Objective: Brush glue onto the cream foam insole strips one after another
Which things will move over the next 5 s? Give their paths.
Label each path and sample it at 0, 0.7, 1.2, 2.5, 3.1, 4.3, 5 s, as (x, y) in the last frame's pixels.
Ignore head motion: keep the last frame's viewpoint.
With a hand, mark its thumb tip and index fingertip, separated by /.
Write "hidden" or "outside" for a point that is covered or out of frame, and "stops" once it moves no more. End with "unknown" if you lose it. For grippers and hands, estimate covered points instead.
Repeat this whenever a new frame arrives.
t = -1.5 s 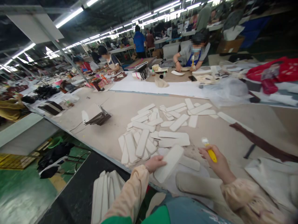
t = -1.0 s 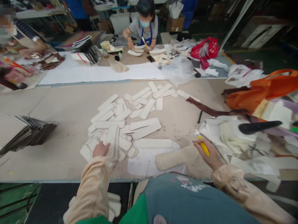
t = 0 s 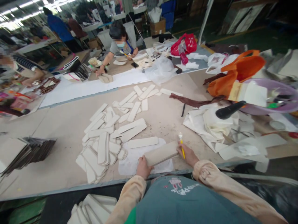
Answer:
yellow glue brush: (183, 149) (247, 142) (234, 136) (230, 145) (208, 148) (168, 152) (180, 149)
right hand: (177, 151)/(176, 148) (235, 136)/(232, 137) (223, 134)/(222, 133) (225, 144)/(221, 141) (203, 147)/(199, 145) (164, 152)/(163, 152) (174, 149)/(173, 148)

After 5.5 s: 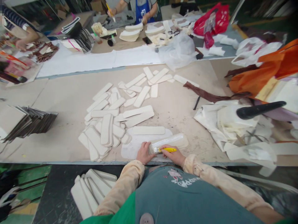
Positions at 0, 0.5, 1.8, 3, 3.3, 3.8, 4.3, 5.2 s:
yellow glue brush: (167, 149) (191, 146) (211, 148) (216, 142) (209, 148) (197, 144) (190, 140) (189, 139)
cream foam insole strip: (146, 131) (146, 131) (148, 130) (162, 130) (178, 161) (171, 148) (167, 145) (168, 144)
left hand: (155, 156)/(151, 143) (155, 155)/(151, 143) (143, 135)/(142, 134) (150, 137)/(151, 138) (168, 161)/(168, 162) (152, 150)/(150, 150) (150, 146)/(148, 144) (150, 145)/(149, 143)
right hand: (163, 151)/(161, 150) (185, 146)/(183, 145) (204, 145)/(203, 141) (207, 141)/(208, 136) (198, 148)/(202, 144) (189, 145)/(193, 143) (183, 141)/(186, 139) (185, 139)/(186, 139)

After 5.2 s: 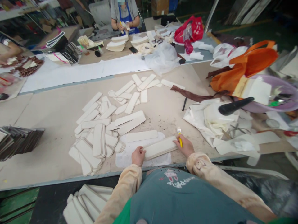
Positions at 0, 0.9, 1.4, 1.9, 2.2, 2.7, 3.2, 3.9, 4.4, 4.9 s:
yellow glue brush: (180, 140) (177, 146) (187, 143) (189, 143) (194, 143) (188, 144) (178, 146) (163, 142) (152, 138) (150, 136)
beige insole base strip: (161, 152) (161, 152) (168, 148) (164, 149) (156, 147) (148, 151) (137, 157) (125, 151) (117, 146) (99, 140)
cream foam insole strip: (161, 147) (159, 148) (165, 144) (157, 139) (154, 136) (149, 139) (144, 143) (135, 143) (128, 140) (109, 137)
left hand: (144, 151)/(143, 148) (144, 150)/(142, 148) (152, 149)/(150, 148) (147, 127)/(142, 120) (124, 123)/(122, 120) (117, 129)/(114, 124) (113, 137)/(113, 132) (119, 141)/(118, 134) (112, 139)/(112, 133) (100, 139)/(100, 133)
right hand: (176, 141)/(177, 141) (175, 150)/(173, 146) (182, 147)/(183, 141) (181, 147)/(183, 143) (182, 145)/(186, 141) (175, 147)/(180, 143) (166, 148)/(172, 144) (152, 146)/(158, 140) (143, 143)/(149, 138) (143, 138)/(146, 136)

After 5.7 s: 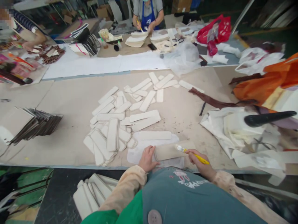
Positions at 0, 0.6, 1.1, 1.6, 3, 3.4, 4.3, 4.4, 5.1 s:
yellow glue brush: (196, 156) (176, 156) (185, 153) (209, 152) (213, 155) (221, 160) (213, 160) (214, 160) (227, 154)
cream foam insole strip: (152, 135) (152, 135) (152, 135) (152, 135) (152, 135) (152, 135) (156, 135) (156, 136) (169, 138)
left hand: (158, 162)/(155, 147) (163, 160)/(159, 148) (162, 161)/(159, 148) (162, 161)/(159, 148) (162, 160)/(159, 147) (156, 153)/(153, 144) (147, 140)/(148, 139) (146, 140)/(148, 139) (158, 140)/(159, 141)
right hand: (191, 154)/(186, 154) (172, 156)/(170, 159) (181, 152)/(178, 154) (203, 149)/(200, 149) (207, 152)/(203, 151) (213, 157)/(209, 154) (206, 157)/(202, 153) (207, 157)/(203, 153) (219, 152)/(218, 147)

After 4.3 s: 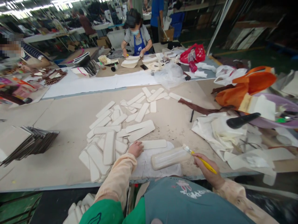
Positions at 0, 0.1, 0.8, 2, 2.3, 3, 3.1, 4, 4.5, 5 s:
yellow glue brush: (203, 162) (204, 162) (213, 154) (191, 148) (190, 149) (187, 149) (188, 149) (190, 154) (203, 151) (208, 155)
beige insole base strip: (171, 157) (171, 157) (171, 157) (171, 157) (171, 157) (171, 157) (171, 157) (171, 157) (182, 160) (175, 148)
cream foam insole strip: (151, 144) (152, 145) (162, 144) (172, 158) (171, 158) (170, 158) (170, 158) (171, 157) (188, 159) (178, 148)
left hand: (143, 150)/(144, 149) (143, 150)/(144, 149) (152, 147)/(154, 148) (154, 161)/(151, 159) (154, 161)/(151, 158) (153, 161)/(152, 158) (153, 161)/(152, 158) (153, 160)/(152, 159) (179, 152)/(174, 151) (155, 128)/(151, 127)
right hand: (197, 159)/(193, 156) (197, 160)/(194, 156) (206, 153)/(206, 149) (186, 149)/(187, 148) (185, 149)/(186, 147) (184, 149)/(184, 147) (184, 149)/(184, 147) (187, 159)/(186, 154) (197, 158)/(198, 150) (198, 156)/(202, 151)

